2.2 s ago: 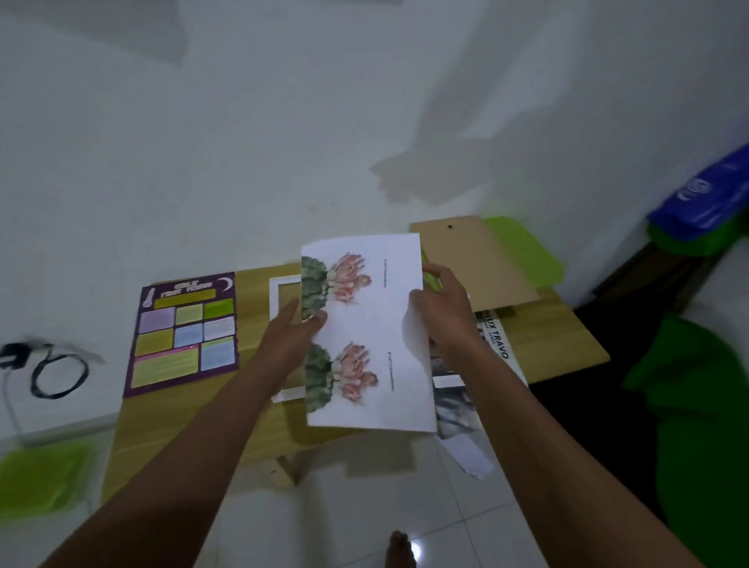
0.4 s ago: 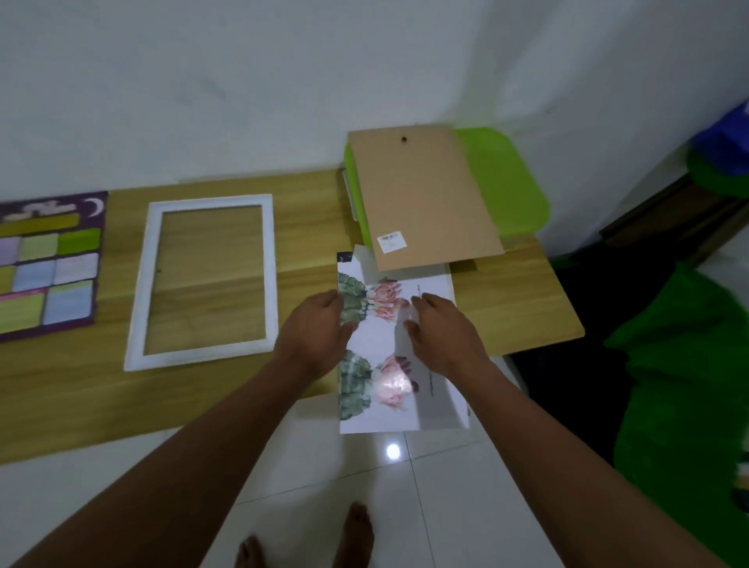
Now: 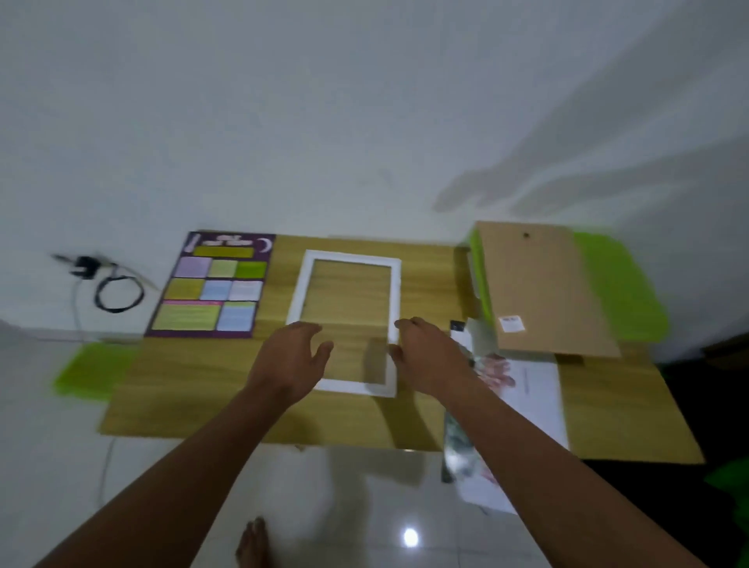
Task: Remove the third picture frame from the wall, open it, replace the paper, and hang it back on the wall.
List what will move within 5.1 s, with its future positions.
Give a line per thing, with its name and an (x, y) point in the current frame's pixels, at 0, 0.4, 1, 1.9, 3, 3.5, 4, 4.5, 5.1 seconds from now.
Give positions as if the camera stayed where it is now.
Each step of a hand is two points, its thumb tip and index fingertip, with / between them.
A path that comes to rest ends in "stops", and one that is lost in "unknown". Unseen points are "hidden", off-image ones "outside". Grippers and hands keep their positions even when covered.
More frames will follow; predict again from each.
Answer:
purple poster with brown magazine back: (215, 285) (215, 285) (212, 284) (232, 264) (340, 319) (338, 318) (342, 304) stops
brown backing board: (541, 288) (541, 288) (541, 288) (541, 288) (541, 288) (541, 288) (541, 288) (524, 290) (500, 294)
left hand: (329, 341)/(318, 324) (192, 315)/(179, 309) (167, 310)/(159, 290) (190, 258)/(184, 252) (319, 323)/(314, 292) (317, 316)/(312, 288) (390, 276)/(388, 274) (507, 282)/(487, 269) (462, 291)/(452, 263)
right hand: (395, 343)/(399, 328) (250, 300)/(265, 294) (225, 298)/(246, 289) (251, 246)/(234, 234) (360, 326)/(371, 302) (355, 321)/(372, 297) (436, 295)/(443, 284) (584, 310)/(602, 312) (546, 316)/(568, 295)

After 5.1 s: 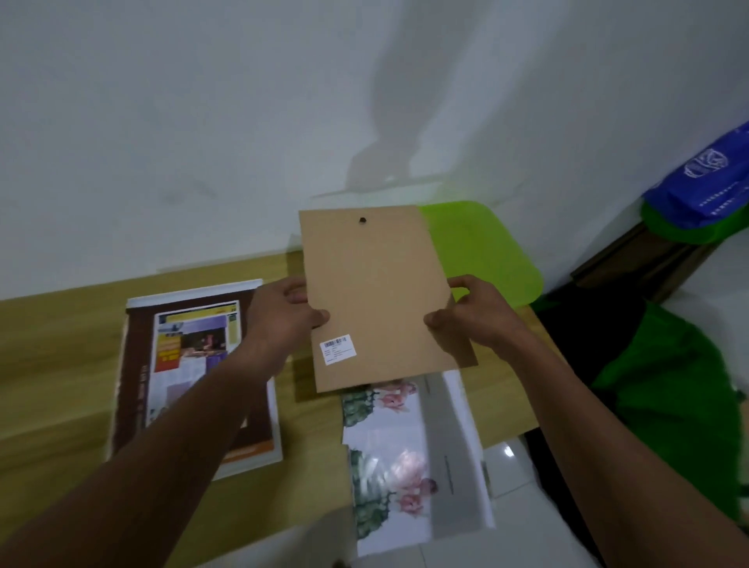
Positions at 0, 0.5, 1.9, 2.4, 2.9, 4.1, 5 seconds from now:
white picture frame: (197, 369) (197, 369) (197, 369) (190, 391) (196, 404) (192, 409) (190, 405)
brown backing board: (380, 296) (218, 366) (197, 387) (195, 390) (201, 403) stops
left hand: (327, 317)/(311, 283) (143, 411)/(137, 365) (140, 410)/(126, 400) (142, 422)/(116, 379) (165, 409)/(147, 365) (178, 430)/(137, 353) (149, 534)/(85, 431)
right hand: (427, 319)/(444, 287) (268, 373)/(290, 336) (220, 429)/(237, 359) (218, 445)/(227, 366) (211, 430)/(229, 352) (207, 377)/(227, 305) (210, 377)/(212, 314)

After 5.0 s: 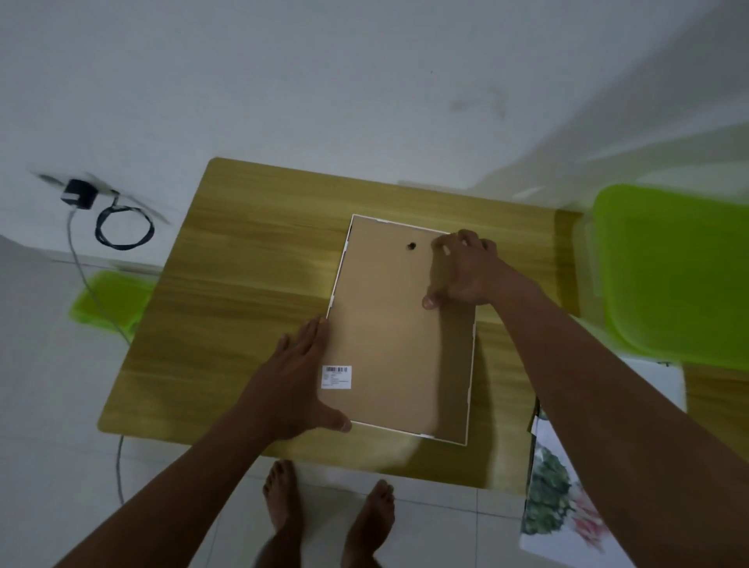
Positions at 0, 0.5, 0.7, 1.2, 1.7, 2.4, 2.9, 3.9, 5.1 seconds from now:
purple poster with brown magazine back: hidden hidden hidden hidden hidden (462, 299) (518, 290) hidden hidden
white picture frame: (400, 326) (398, 321) (400, 321) (400, 324) (397, 306) (452, 322) (511, 302) hidden hidden
brown backing board: (400, 326) (398, 321) (400, 321) (401, 324) (397, 306) hidden hidden hidden hidden
left hand: (356, 427)/(319, 311) (390, 345)/(382, 271) (387, 348)/(381, 273) (355, 331)/(329, 296) (355, 330)/(343, 270) (517, 468)/(517, 329) (310, 172)/outside unknown
right hand: (424, 307)/(435, 243) (431, 299)/(435, 257) (425, 336)/(439, 289) (417, 352)/(464, 312) (428, 328)/(474, 291) (524, 287)/(533, 239) (731, 306)/outside unknown

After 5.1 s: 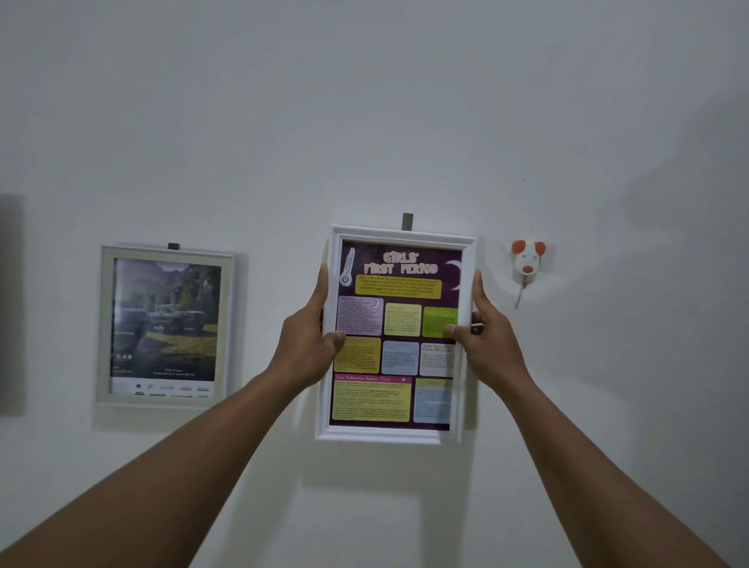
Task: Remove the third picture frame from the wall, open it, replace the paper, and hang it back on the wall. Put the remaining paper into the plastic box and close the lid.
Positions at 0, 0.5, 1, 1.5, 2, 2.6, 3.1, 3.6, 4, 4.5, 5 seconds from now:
purple poster with brown magazine back: (396, 335) (395, 333) (397, 330) (397, 330) (398, 333) (391, 408) (391, 408) (391, 408) (391, 408) (391, 408) hidden
white picture frame: (396, 335) (394, 333) (396, 330) (397, 330) (398, 333) (401, 419) (401, 419) (401, 419) (401, 419) (401, 419) hidden
left hand: (347, 329)/(320, 260) (352, 327)/(323, 265) (350, 328)/(324, 267) (350, 327)/(324, 267) (353, 329)/(323, 267) (328, 531)/(314, 504) outside outside outside outside outside
right hand: (450, 321)/(480, 268) (452, 324)/(477, 281) (458, 329)/(482, 289) (455, 331)/(482, 290) (455, 329)/(481, 294) (454, 537)/(475, 509) outside outside outside outside outside

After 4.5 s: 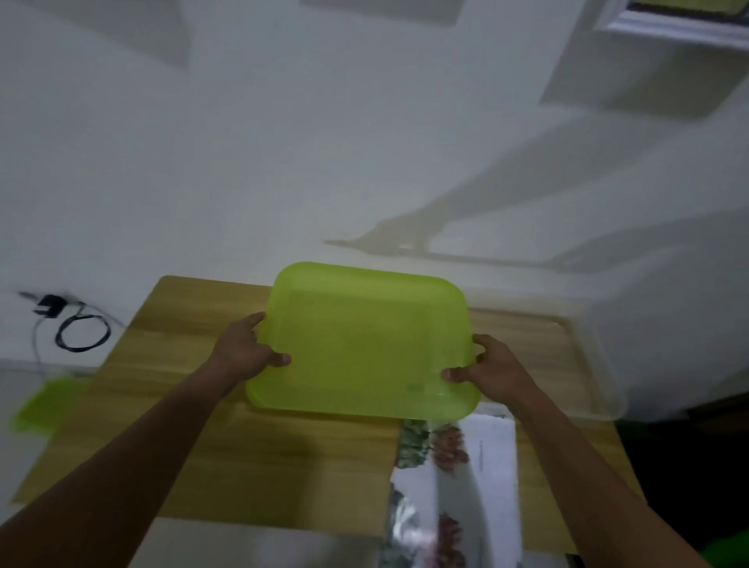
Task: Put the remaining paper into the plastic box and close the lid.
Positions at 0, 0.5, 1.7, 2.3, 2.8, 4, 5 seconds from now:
white paper with cactus flower prints: (456, 492) (456, 492) (446, 496) (448, 506) (448, 529) (569, 375) (512, 366)
dark car advertisement paper: hidden hidden (412, 393) (405, 399) (396, 428) (476, 366) (472, 409)
green plastic box lid: (365, 342) (285, 344) stops
left hand: (291, 362)/(267, 315) (221, 364)/(211, 330) (394, 470)/(373, 455) (405, 465)/(398, 460) (406, 477)/(400, 474) (501, 410)/(446, 346) (492, 403)/(434, 324)
right hand: (447, 380)/(460, 347) (343, 375)/(368, 353) (481, 489)/(503, 484) (485, 486)/(504, 469) (502, 511)/(504, 482) (590, 336)/(574, 293) (501, 323)/(477, 310)

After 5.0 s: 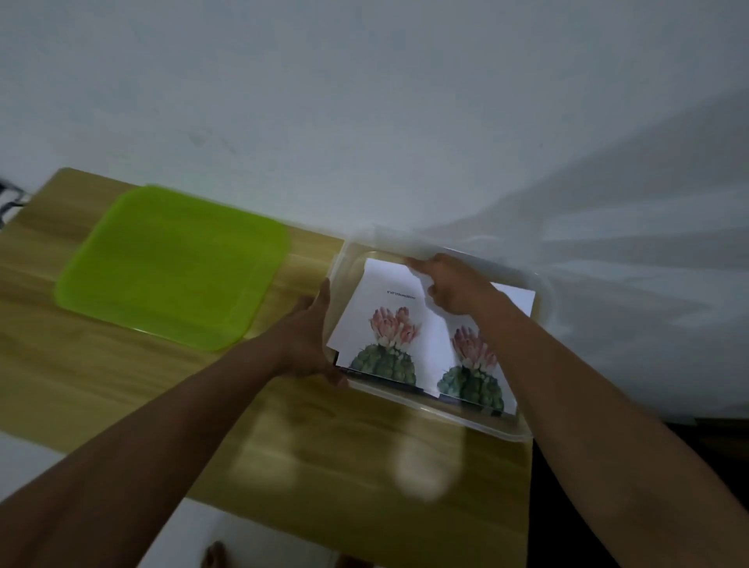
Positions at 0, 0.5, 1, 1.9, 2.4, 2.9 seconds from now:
green plastic box lid: (176, 266) (176, 266) (176, 266) (163, 268) (235, 279) (410, 325)
left hand: (351, 388)/(326, 272) (353, 378)/(332, 273) (182, 289)/(176, 258) (56, 276)/(70, 229) (102, 257)/(121, 209) (297, 316)/(292, 262)
right hand: (432, 284)/(411, 261) (418, 291)/(418, 274) (254, 273)/(278, 266) (215, 302)/(249, 280) (302, 340)/(350, 290) (514, 359)/(535, 342)

